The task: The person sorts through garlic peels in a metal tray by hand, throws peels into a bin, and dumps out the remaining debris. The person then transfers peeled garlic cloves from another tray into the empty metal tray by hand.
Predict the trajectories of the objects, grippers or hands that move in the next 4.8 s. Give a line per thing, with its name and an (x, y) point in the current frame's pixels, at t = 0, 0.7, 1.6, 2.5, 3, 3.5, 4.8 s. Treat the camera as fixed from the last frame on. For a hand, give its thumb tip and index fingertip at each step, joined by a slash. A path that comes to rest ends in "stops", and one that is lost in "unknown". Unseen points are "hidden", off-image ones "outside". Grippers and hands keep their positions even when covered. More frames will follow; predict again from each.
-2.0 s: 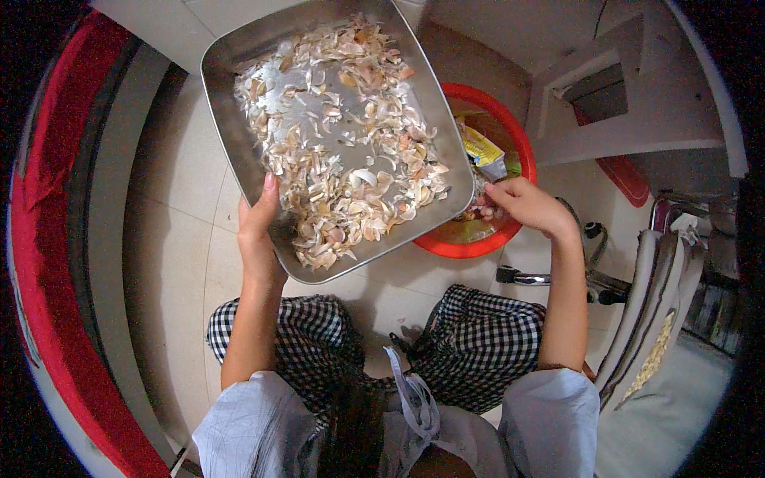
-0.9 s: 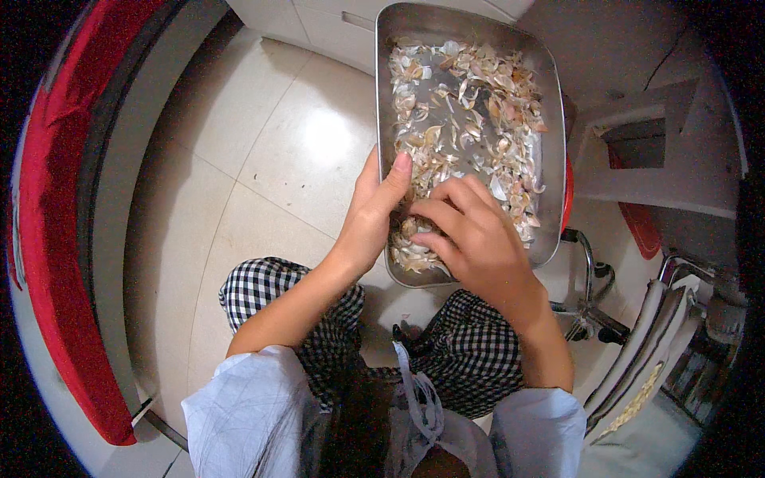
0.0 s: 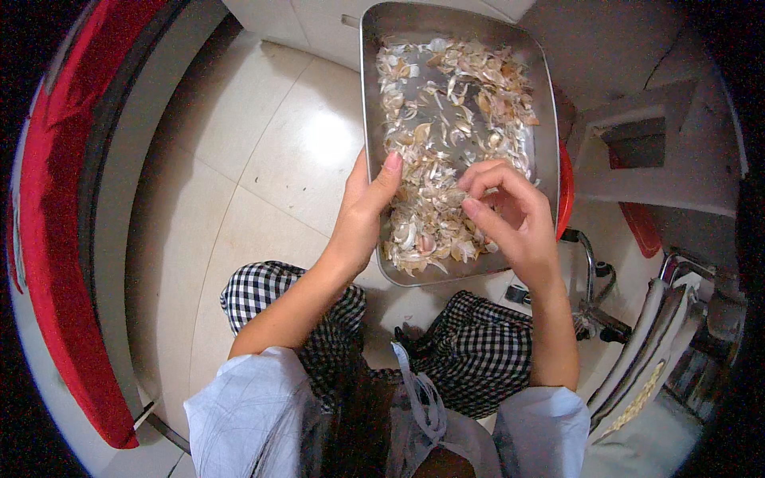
rectangular metal tray: (458, 143) (462, 151) (469, 148) (473, 144) (464, 144) (480, 143) (491, 147)
left hand: (392, 147)/(404, 135) (391, 149)/(415, 146) (391, 146)/(419, 138) (400, 144)/(423, 137) (382, 153)/(409, 154) (382, 140)/(403, 141) (405, 149)/(431, 144)
right hand: (470, 204)/(477, 199) (576, 220)/(577, 213) (453, 250)/(443, 231) (461, 242)/(459, 223) (550, 169)/(507, 151) (618, 227)/(588, 257) (557, 178)/(563, 153)

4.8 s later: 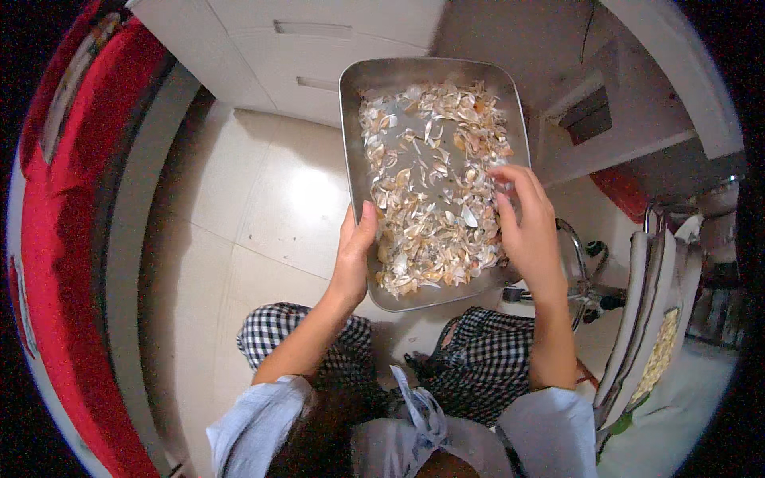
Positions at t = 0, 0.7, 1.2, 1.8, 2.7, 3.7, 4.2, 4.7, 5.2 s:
rectangular metal tray: (435, 182) (441, 181) (376, 161) (437, 183) (456, 188) (453, 198) (380, 167) (403, 166) (407, 161)
handful of garlic peels: hidden hidden hidden hidden (481, 177) (500, 168) (535, 169) hidden hidden
left hand: (361, 197)/(384, 189) (370, 185)/(399, 192) (311, 194)/(323, 188) (371, 213)/(382, 204) (399, 220)/(400, 199) (397, 210)/(406, 206) (316, 191)/(329, 185) (349, 189)/(357, 185) (342, 182)/(362, 176)
right hand: (498, 194)/(499, 172) (512, 199)/(495, 187) (513, 179)/(518, 160) (481, 193)/(484, 161) (472, 175)/(480, 164) (524, 149)/(497, 132) (556, 150)/(530, 134) (469, 195)/(469, 160) (489, 191)/(477, 162)

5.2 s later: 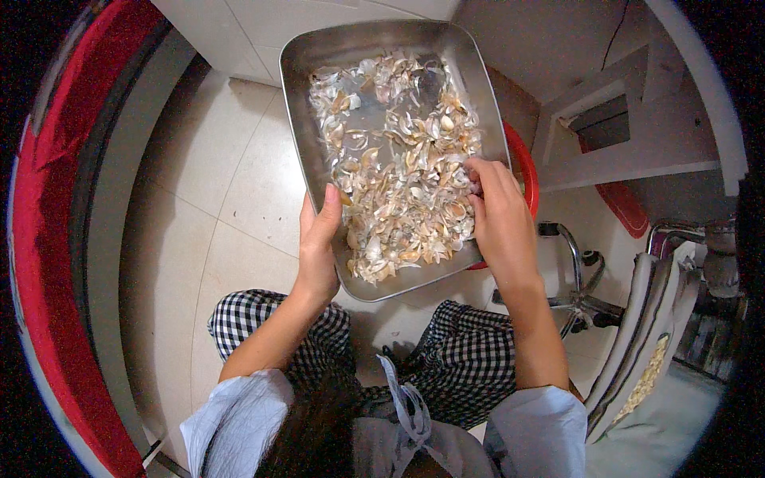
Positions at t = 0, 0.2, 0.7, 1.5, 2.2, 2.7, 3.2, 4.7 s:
rectangular metal tray: (396, 158) (397, 160) (407, 168) (412, 175) (416, 180) (415, 180) (363, 155) hidden
left hand: (320, 181)/(347, 171) (326, 180)/(348, 171) (341, 183)/(356, 175) unknown
right hand: (487, 195)/(475, 162) (476, 191)/(477, 162) (492, 174)/(465, 166) (490, 180)/(464, 155) (514, 165)/(459, 157) (519, 176)/(455, 165) (519, 195)/(503, 194) (479, 168)/(486, 151)

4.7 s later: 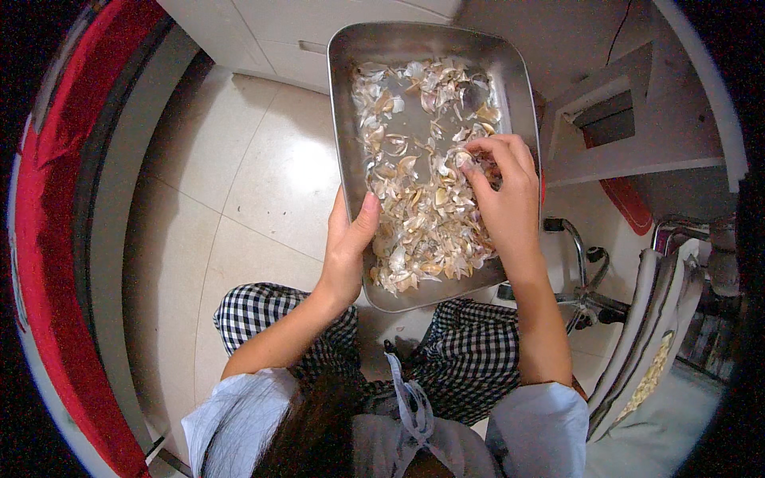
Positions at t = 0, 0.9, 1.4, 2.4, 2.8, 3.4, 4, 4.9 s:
small garlic clove: hidden (481, 208) (485, 191) (470, 193) hidden hidden (483, 192) hidden
right hand: (473, 165)/(479, 148) (521, 160)/(459, 157) (483, 190)/(450, 163) (473, 188)/(467, 183) (483, 189)/(466, 182) (448, 217)/(452, 205) (481, 186)/(468, 166) (535, 274)/(517, 260)

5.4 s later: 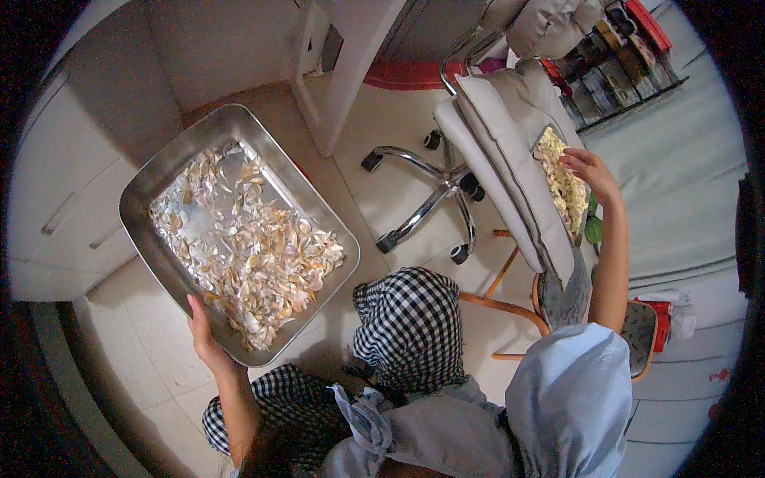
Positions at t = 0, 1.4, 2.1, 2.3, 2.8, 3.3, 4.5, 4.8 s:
rectangular metal tray: (240, 233) (246, 250) (246, 256) (248, 253) (251, 253) (253, 251) (202, 277) (216, 273)
left hand: (190, 299)/(205, 285) (220, 289)/(223, 267) (210, 295)/(231, 274) (216, 293)/(230, 272) (220, 292)/(236, 270) (221, 293)/(235, 270) (172, 330)/(178, 314) (190, 324)/(198, 308)
right hand: (572, 153)/(566, 148) (269, 241)/(260, 239) (273, 241)/(250, 223) (273, 234)/(262, 216) (268, 242)/(254, 231) (267, 231)/(250, 242) (318, 216)/(336, 221) (307, 214)/(304, 215)

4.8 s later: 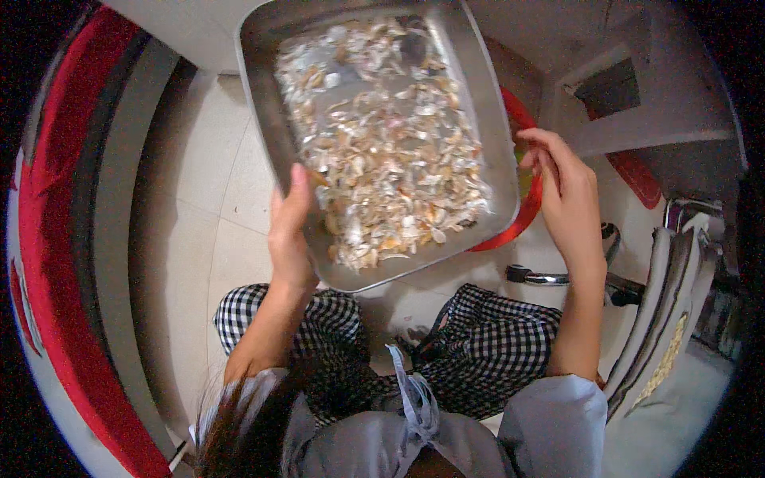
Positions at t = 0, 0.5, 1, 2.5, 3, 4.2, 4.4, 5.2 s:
rectangular metal tray: (380, 134) (422, 134) (430, 136) (455, 137) (414, 128) (351, 152) (353, 147) (364, 142)
left hand: (294, 166)/(314, 156) (339, 152)/(371, 138) (345, 147)/(376, 135) (381, 153)/(395, 125) (334, 141)/(358, 125) (243, 163)/(272, 153) (237, 153)/(264, 143) (254, 137)/(288, 123)
right hand: (531, 161)/(523, 159) (462, 231)/(456, 198) (478, 187)/(472, 155) (422, 221)/(423, 197) (532, 127)/(472, 123) (448, 238)/(453, 226) (428, 224)/(434, 210) (513, 167)/(512, 153)

